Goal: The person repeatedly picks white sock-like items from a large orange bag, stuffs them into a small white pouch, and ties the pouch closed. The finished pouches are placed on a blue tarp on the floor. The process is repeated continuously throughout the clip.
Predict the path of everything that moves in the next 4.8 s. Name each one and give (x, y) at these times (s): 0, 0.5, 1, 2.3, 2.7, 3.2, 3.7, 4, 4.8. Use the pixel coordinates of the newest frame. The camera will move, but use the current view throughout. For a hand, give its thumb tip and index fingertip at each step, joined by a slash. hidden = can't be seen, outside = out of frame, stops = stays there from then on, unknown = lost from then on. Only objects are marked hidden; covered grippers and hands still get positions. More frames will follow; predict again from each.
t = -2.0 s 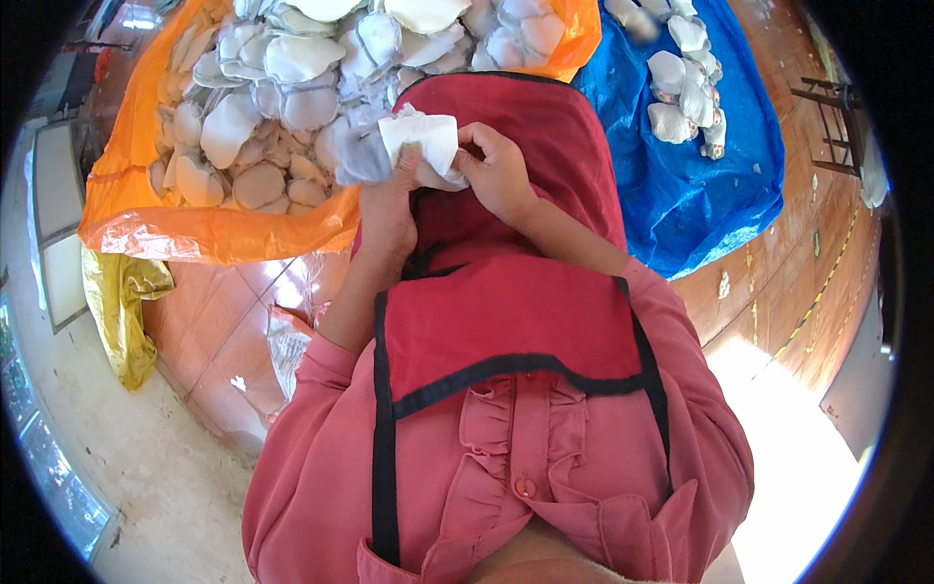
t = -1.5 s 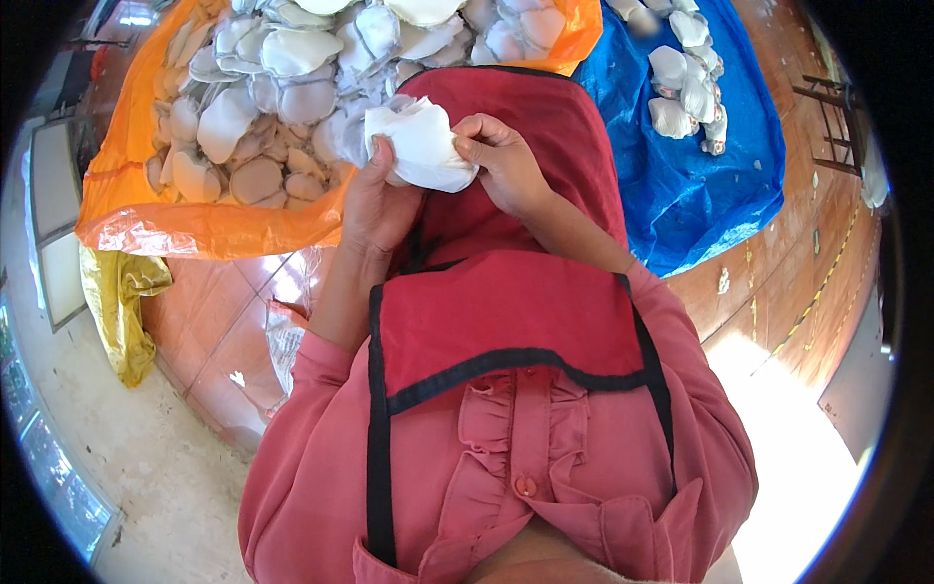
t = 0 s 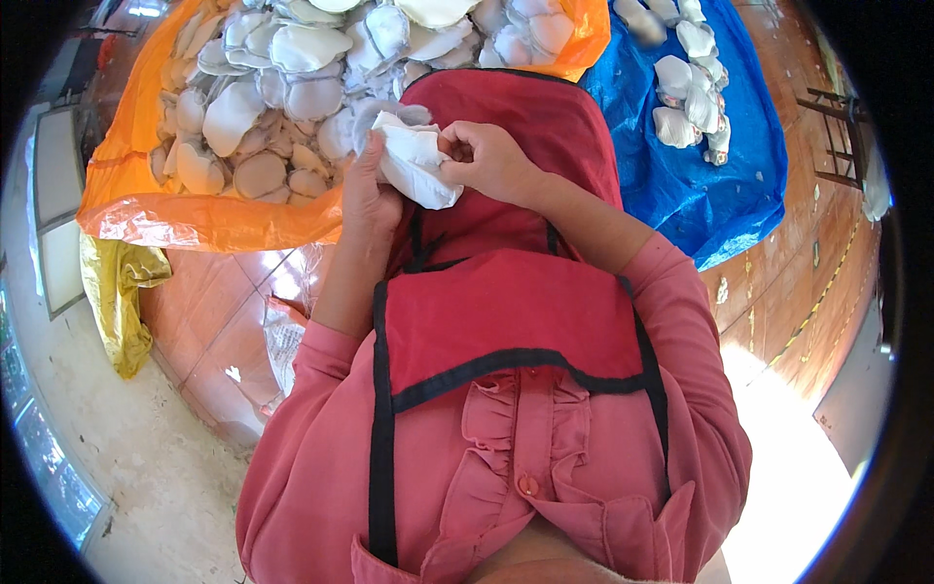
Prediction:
gray-haired plush doll in white fabric pouch: (414, 156) (438, 169) (436, 177) (439, 158) (442, 168) (440, 189) (441, 191) (451, 177) (436, 168)
left hand: (376, 130)/(385, 122) (410, 170)/(407, 134) (412, 175)/(427, 152) (438, 155)/(383, 111) (460, 180)/(392, 113) (444, 186)/(414, 128) (444, 197)/(401, 127) (437, 191)/(391, 151) (409, 171)/(397, 145)
right hand: (447, 171)/(446, 157) (469, 173)/(460, 157) (468, 188)/(465, 174) (481, 172)/(481, 127) (476, 169)/(478, 133) (468, 185)/(464, 180) (476, 178)/(475, 167) (486, 154)/(488, 144) (493, 167)/(479, 167)

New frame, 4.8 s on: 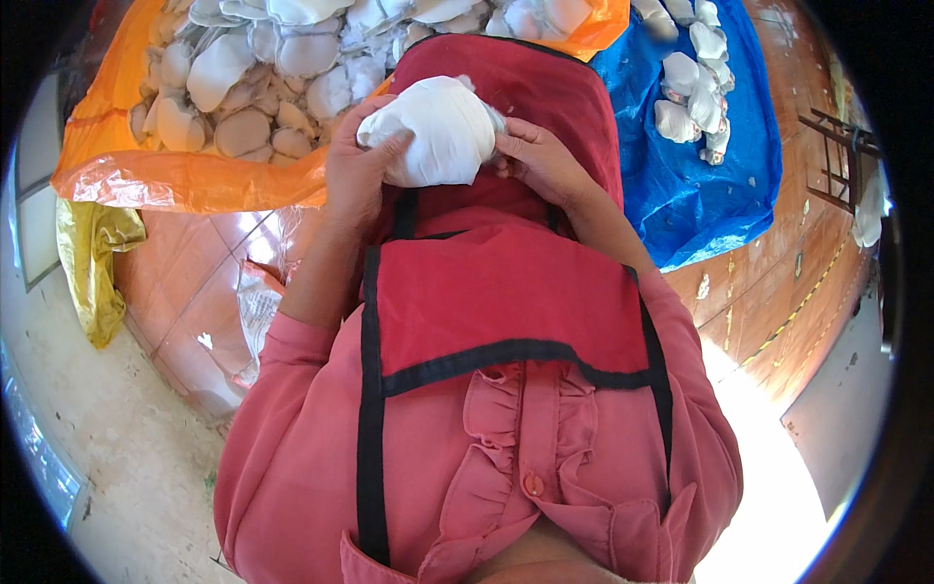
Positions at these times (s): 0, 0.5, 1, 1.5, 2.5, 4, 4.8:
gray-haired plush doll in white fabric pouch: (435, 133) (458, 161) (474, 150) (466, 147) (466, 147) (403, 107) (439, 127)
left hand: (407, 133)/(396, 104) (447, 174)/(449, 122) (455, 166)/(460, 159) (444, 156)/(435, 120) (450, 155)/(450, 134) (382, 119)/(381, 110) (428, 151)/(423, 135)
right hand: (495, 137)/(480, 136) (473, 182)/(445, 185) (489, 173)/(466, 164) (481, 175)/(462, 171) (436, 206)/(418, 169) (451, 132)/(459, 111) (503, 118)/(498, 103)

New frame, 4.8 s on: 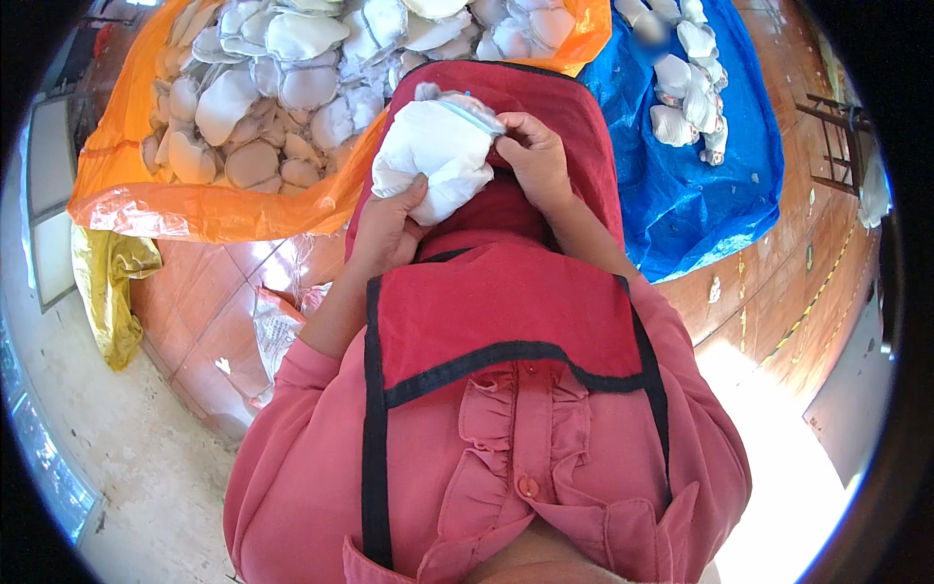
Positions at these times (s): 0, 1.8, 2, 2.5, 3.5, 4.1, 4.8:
gray-haired plush doll in white fabric pouch: (435, 153) (441, 182) (438, 191) (437, 189) (439, 193) (439, 184) (438, 167)
left hand: (426, 178)/(421, 162) (425, 188)/(428, 174) (423, 181)/(420, 164) (425, 179)/(418, 156) (439, 188)/(435, 173) (427, 176)/(412, 165) (435, 150)/(422, 119)
right hand: (495, 140)/(490, 125) (466, 157)/(467, 159) (466, 161)/(464, 168) (463, 173)/(460, 157) (449, 173)/(453, 162) (453, 166)/(470, 142) (452, 126)/(455, 102)

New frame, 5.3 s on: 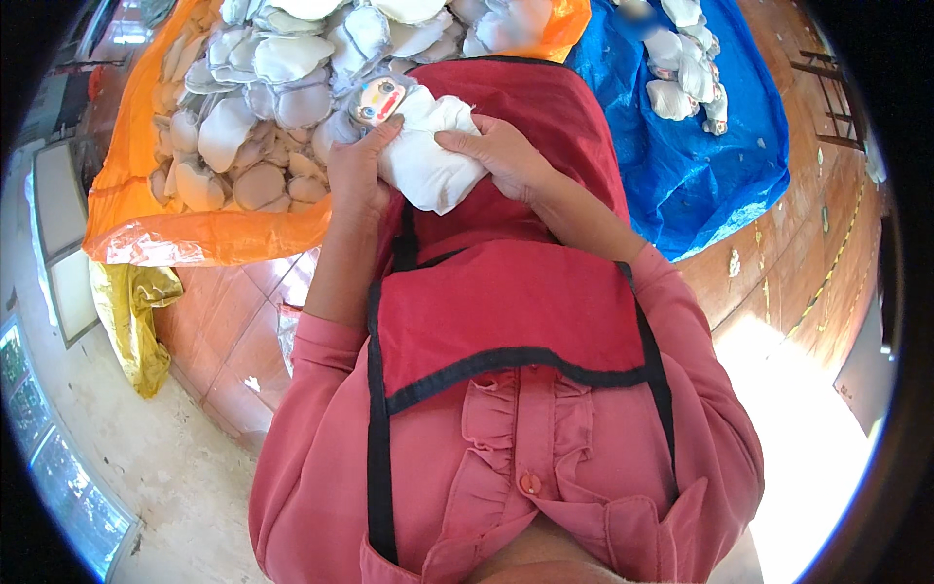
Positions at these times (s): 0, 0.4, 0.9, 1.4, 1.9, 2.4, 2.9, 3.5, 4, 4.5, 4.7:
gray-haired plush doll in white fabric pouch: (423, 146) (409, 124) (392, 131) (412, 148) (440, 135) (487, 135) (694, 61) (660, 8) stops
left hand: (398, 120)/(379, 102) (372, 114)/(378, 105) (374, 110)/(373, 93) (437, 118)/(413, 81) (478, 111)/(454, 71) (493, 108)/(480, 83) (368, 131)/(365, 121) (346, 138)/(337, 135) (297, 69)/(299, 80) (289, 74)/(279, 86) (299, 60)/(286, 77)
right hand: (439, 134)/(430, 132) (447, 124)/(422, 133) (427, 157)/(420, 138) (452, 150)/(445, 125) (492, 134)/(480, 112) (541, 138)/(537, 125) (718, 79)/(709, 76) (625, 165)/(621, 158) (636, 176)/(631, 167) (607, 139)/(600, 129) (616, 150)/(611, 140)

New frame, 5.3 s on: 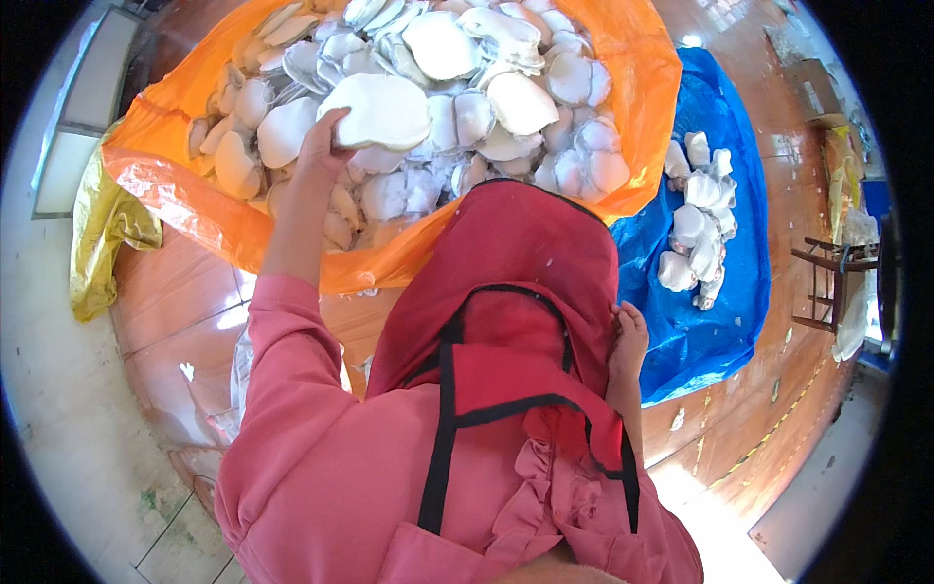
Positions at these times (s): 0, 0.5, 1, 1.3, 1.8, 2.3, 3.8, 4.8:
white fabric pouch with gray seams: (375, 111) (380, 154) (551, 268) (566, 279) (568, 284) (560, 281) (556, 302) (598, 280)
left hand: (348, 110)/(345, 111) (347, 145)/(334, 131) (501, 266)/(481, 202) (503, 282)/(501, 227) (501, 284)/(505, 235) (496, 281)/(497, 236) (512, 293)/(522, 230) (509, 279)/(512, 223)
right hand: (622, 312)/(619, 302) (616, 282)/(614, 271) (576, 266)/(582, 237) (562, 272)/(574, 245) (558, 283)/(574, 268) (551, 280)/(563, 266) (525, 314)/(541, 302) (587, 307)/(589, 275)

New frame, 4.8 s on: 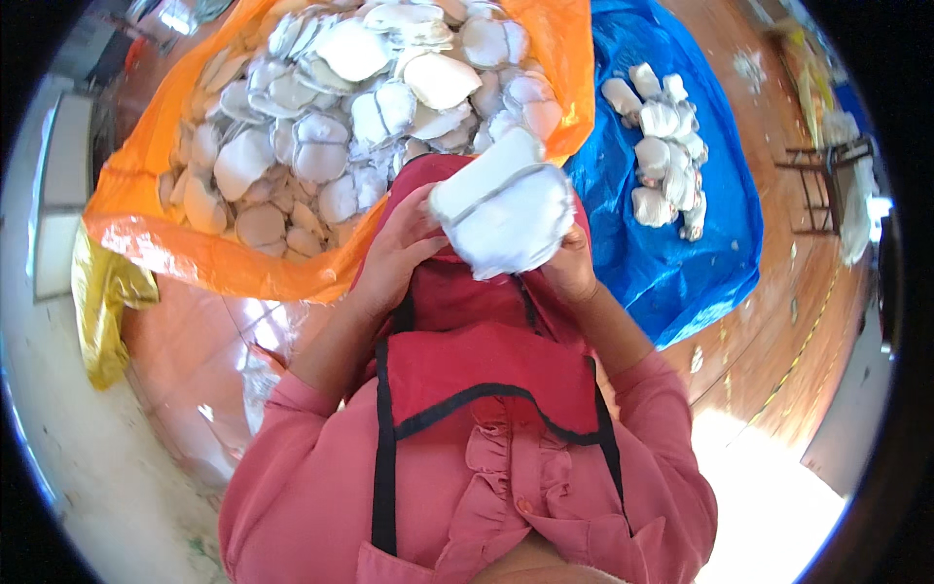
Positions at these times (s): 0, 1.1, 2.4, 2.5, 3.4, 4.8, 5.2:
white fabric pouch with gray seams: (504, 209) (511, 287) (478, 299) (477, 299) (470, 302) (432, 251) (440, 261)
left hand: (440, 239)/(433, 187) (477, 234)/(494, 218) (444, 271)/(473, 241) (435, 243)/(467, 233) (437, 275)/(441, 249) (405, 230)/(413, 202) (418, 246)/(422, 213)
right hand: (529, 248)/(523, 216) (526, 217)/(486, 221) (484, 285)/(461, 276) (483, 282)/(458, 273) (463, 264)/(451, 266) (508, 217)/(478, 192) (482, 220)/(462, 213)

